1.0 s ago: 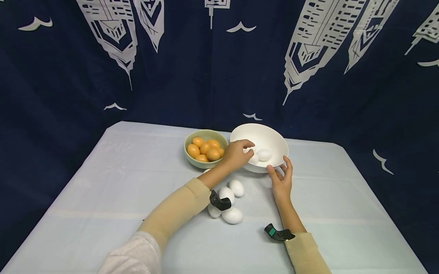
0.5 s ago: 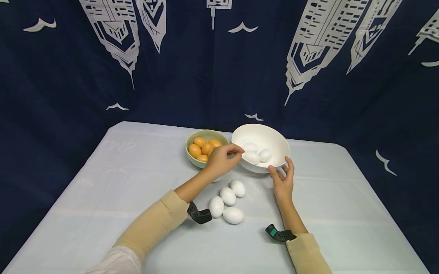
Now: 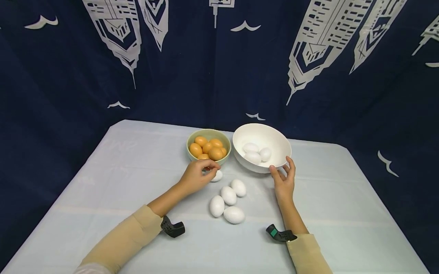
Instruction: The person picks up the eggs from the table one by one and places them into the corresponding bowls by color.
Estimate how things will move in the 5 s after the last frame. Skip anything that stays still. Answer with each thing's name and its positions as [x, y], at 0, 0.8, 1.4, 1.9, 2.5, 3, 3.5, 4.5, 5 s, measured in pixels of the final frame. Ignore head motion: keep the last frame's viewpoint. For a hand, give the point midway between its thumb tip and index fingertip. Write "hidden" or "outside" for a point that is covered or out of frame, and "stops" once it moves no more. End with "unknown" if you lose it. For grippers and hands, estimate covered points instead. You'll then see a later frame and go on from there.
white egg: [217, 176] [217, 176] [214, 175] [215, 176] [215, 176] [215, 176] [216, 175] [231, 167] [239, 160]
left hand: [223, 169] [213, 172] [216, 176] [219, 177] [219, 178] [218, 178] [220, 177] [233, 168] [243, 161]

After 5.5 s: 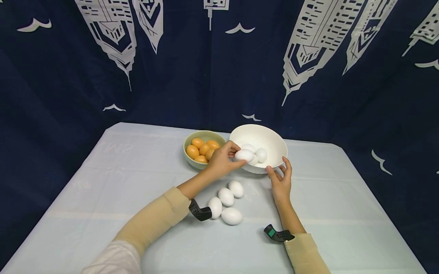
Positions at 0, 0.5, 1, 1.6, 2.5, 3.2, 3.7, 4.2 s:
white egg: [244, 156] [251, 155] [255, 156] [255, 159] stops
left hand: [248, 156] [255, 155] [260, 156] [260, 159] [260, 159] [259, 155] [252, 165] [239, 177]

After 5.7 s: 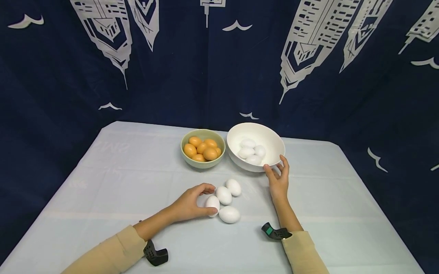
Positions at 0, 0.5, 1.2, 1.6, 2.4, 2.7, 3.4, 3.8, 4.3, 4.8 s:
white egg: [212, 205] [213, 205] [211, 202] [211, 189] [224, 173] [230, 170] [243, 161] [247, 153] stops
left hand: [221, 200] [222, 206] [220, 203] [220, 190] [233, 175] [239, 171] [252, 162] [256, 154] stops

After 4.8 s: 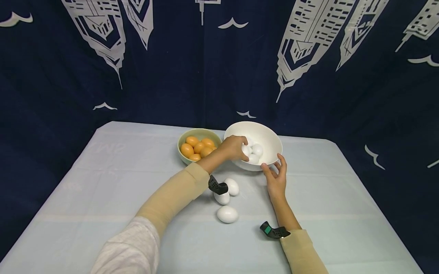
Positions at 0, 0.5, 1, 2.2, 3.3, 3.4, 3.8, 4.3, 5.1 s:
left hand: [253, 152] [250, 155] [249, 157] [252, 151] [243, 171] [242, 173] [241, 180] [242, 185] [241, 186]

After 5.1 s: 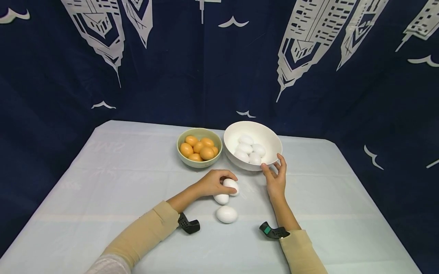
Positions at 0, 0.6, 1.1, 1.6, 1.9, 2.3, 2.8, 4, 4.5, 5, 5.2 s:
white egg: [231, 187] [232, 187] [233, 183] [234, 176] [237, 172] [242, 166] [247, 155] [249, 157] hidden hidden hidden
left hand: [241, 186] [242, 186] [242, 182] [244, 174] [247, 170] [252, 164] [257, 154] [258, 159] stops

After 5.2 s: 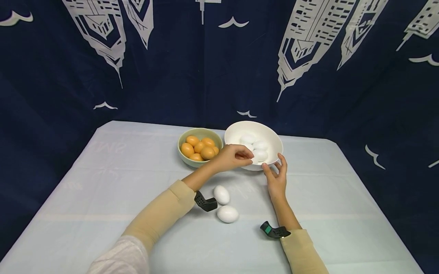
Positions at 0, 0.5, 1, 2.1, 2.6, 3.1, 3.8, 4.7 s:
white egg: [222, 195] [222, 195] [222, 195] [221, 194] [221, 195] [223, 190] [238, 168] [248, 154]
left hand: [257, 160] [247, 170] [239, 178] [229, 195] [228, 196] [229, 191] [244, 170] [255, 155]

